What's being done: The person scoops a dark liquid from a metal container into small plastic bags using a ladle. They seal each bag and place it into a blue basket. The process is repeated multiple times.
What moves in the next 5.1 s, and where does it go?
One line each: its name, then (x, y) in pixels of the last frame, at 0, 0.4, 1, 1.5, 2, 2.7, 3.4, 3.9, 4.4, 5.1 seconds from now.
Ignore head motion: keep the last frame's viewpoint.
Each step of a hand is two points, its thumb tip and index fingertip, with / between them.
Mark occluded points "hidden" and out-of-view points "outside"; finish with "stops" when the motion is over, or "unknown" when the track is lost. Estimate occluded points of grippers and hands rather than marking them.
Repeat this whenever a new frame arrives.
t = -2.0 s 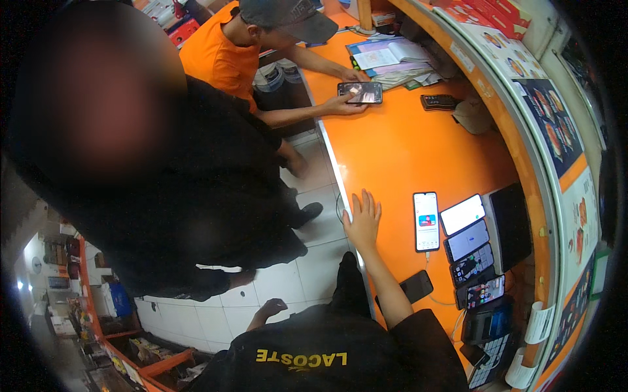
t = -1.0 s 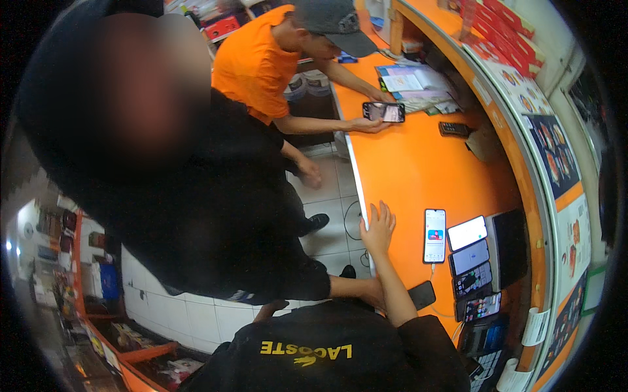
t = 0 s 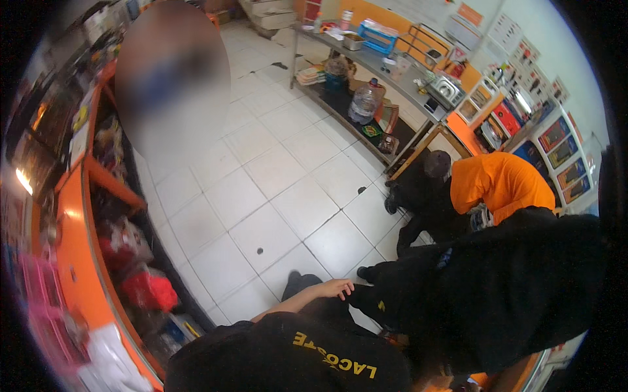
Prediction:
small clear zip bag: hidden hidden outside (379, 18) outside outside outside outside outside outside
left hand: (347, 287)/(350, 290) (219, 238)/(211, 229) (371, 5)/(373, 12) outside (367, 28)/(369, 31) (358, 24)/(362, 24) (356, 23)/(360, 22) (357, 24)/(358, 25) (355, 25)/(356, 26) (355, 27)/(361, 28)
right hand: (372, 306)/(377, 304) (342, 258)/(347, 261) (370, 73)/(369, 74) (387, 73)/(390, 73) (383, 43)/(383, 43) (362, 25)/(364, 26) (358, 26)/(358, 27) (362, 28)/(363, 29) (356, 24)/(357, 25) (356, 26)/(360, 26)

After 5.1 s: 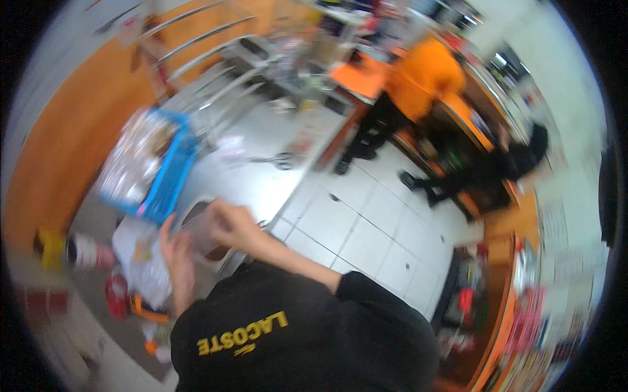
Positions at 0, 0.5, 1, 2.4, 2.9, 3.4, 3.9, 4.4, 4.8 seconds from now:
black ladle: (248, 228) (248, 228) (241, 224) (210, 193) (206, 195) (226, 192) (239, 218) stops
small clear zip bag: (199, 231) (210, 225) (167, 248) (195, 225) (188, 227) (186, 231) (207, 228) (206, 233) (206, 233)
left hand: (188, 231)/(172, 213) (217, 246)/(206, 213) (175, 253)/(158, 235) (206, 233)/(179, 204) (204, 236)/(171, 202) (194, 233)/(177, 215) (190, 236)/(189, 229) (191, 234)/(177, 215) (199, 231)/(184, 212)
right hand: (211, 230)/(210, 216) (217, 233)/(211, 219) (247, 227)/(250, 221) (245, 189)/(239, 186) (242, 184)/(234, 180) (252, 199)/(249, 199) (214, 223)/(212, 211) (214, 228)/(214, 223) (214, 228)/(210, 221)

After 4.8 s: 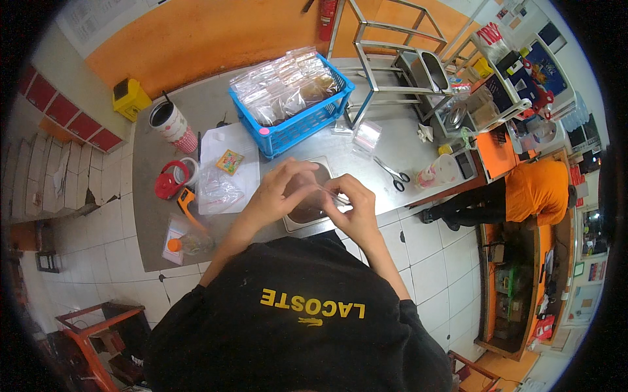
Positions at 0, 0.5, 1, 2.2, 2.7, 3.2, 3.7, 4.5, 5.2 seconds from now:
black ladle: (342, 201) (342, 201) (342, 201) (342, 201) (342, 201) (342, 201) (340, 207) (337, 215) (360, 164)
small clear zip bag: (313, 194) (382, 168) (385, 181) stops
small clear zip bag: (342, 127) (342, 127) (342, 131) (310, 180) (316, 182) (316, 183) (318, 194) (275, 177) (293, 178)
left hand: (311, 189)/(313, 164) (324, 176)/(321, 144) (313, 170)/(312, 147) (312, 185)/(311, 178) (305, 187)/(299, 185) (300, 174)/(293, 155) (314, 209)/(319, 178) (279, 190)/(274, 158) (298, 188)/(295, 154)
right hand: (327, 196)/(328, 189) (390, 172)/(392, 172) (344, 143)/(343, 133) (318, 184)/(319, 185) (325, 189)/(329, 190) (340, 187)/(345, 181) (329, 197)/(331, 191) (339, 218)/(342, 215) (392, 180)/(393, 177)

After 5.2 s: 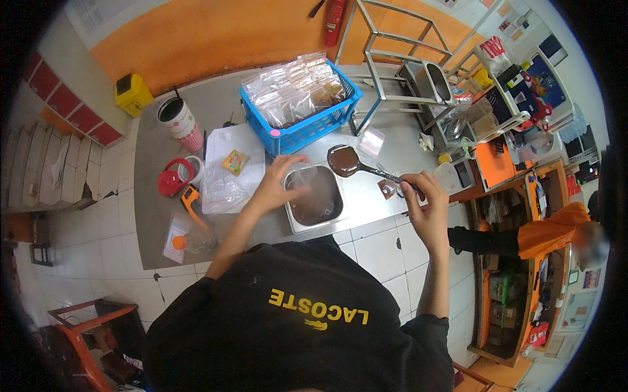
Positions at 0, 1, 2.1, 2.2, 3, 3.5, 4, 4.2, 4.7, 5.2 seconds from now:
black ladle: (371, 170) (357, 170) hidden hidden (355, 210) (355, 210) (355, 210) (355, 210) (355, 210) hidden
small clear zip bag: (302, 180) (314, 180) (323, 194) (324, 198) (333, 195) (392, 184) stops
small clear zip bag: hidden hidden hidden hidden hidden hidden (366, 145) (367, 142) (341, 179) (328, 194)
left hand: (307, 190)/(305, 157) (323, 196)/(316, 159) (307, 182)/(311, 167) (307, 183)/(310, 162) (312, 186)/(313, 159) (290, 170)/(278, 140) (291, 171)/(287, 157) (312, 173)/(312, 164) (335, 181)/(333, 174) (323, 192)/(319, 189)
right hand: (401, 186)/(401, 183) (389, 183)/(390, 178) (338, 191)/(341, 184) (338, 195)/(341, 189) (335, 200)/(339, 194) (390, 185)/(393, 182) (370, 146)/(370, 143) (370, 140)/(371, 140) (343, 176)/(351, 171) (333, 194)/(336, 192)

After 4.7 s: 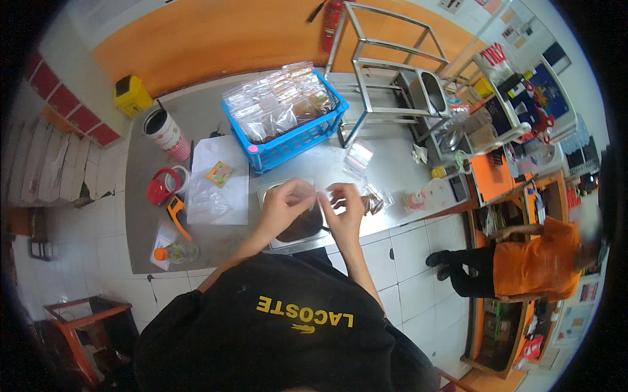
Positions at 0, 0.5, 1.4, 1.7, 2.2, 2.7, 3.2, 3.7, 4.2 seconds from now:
black ladle: (325, 228) hidden hidden (318, 226) (309, 223) (317, 218) (328, 195) (321, 197) (324, 198)
small clear zip bag: (318, 197) (302, 214) (304, 217) (271, 205) (246, 197) (249, 186) (280, 199) stops
left hand: (311, 199)/(310, 192) (297, 211)/(294, 208) (300, 230)/(309, 195) (279, 221)/(279, 185) (257, 208)/(252, 176) (259, 199)/(250, 168) (287, 209)/(283, 175) (291, 213)/(283, 177) (290, 213)/(283, 170)
right hand: (320, 194)/(329, 190) (307, 213)/(311, 211) (309, 222)/(314, 206) (325, 230)/(332, 227) (311, 224)/(314, 222) (323, 223)/(325, 219) (356, 216)/(359, 211) (355, 215)/(356, 210) (349, 218)/(350, 211)

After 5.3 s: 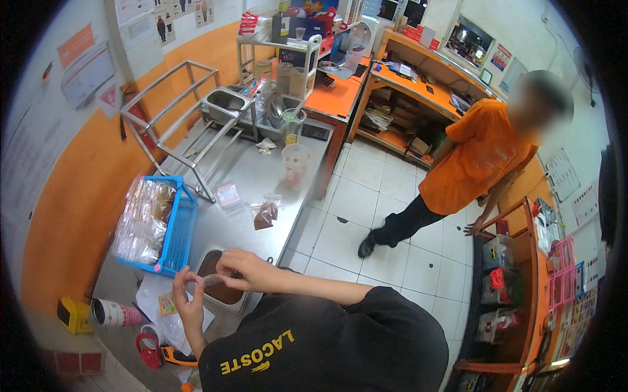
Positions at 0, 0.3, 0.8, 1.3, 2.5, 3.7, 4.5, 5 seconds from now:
small clear zip bag: (212, 281) (210, 283) (241, 228) (261, 214) (244, 218) hidden hidden hidden
small clear zip bag: hidden hidden hidden (228, 199) (223, 265) (209, 242) (185, 291) (194, 287)
left hand: (200, 283)/(185, 267) (209, 283)/(198, 268) (202, 271)/(179, 252) (189, 287)/(181, 275) (219, 267)/(213, 262) (194, 277)/(174, 266) (177, 323)/(158, 321) (207, 309)/(174, 300)
right hand: (224, 280)/(224, 273) (221, 282)/(221, 274) (252, 216)/(252, 214) (253, 204)/(249, 198) (218, 262)/(219, 258) (217, 259)/(212, 258) (194, 297)/(180, 292) (197, 303)/(180, 297)

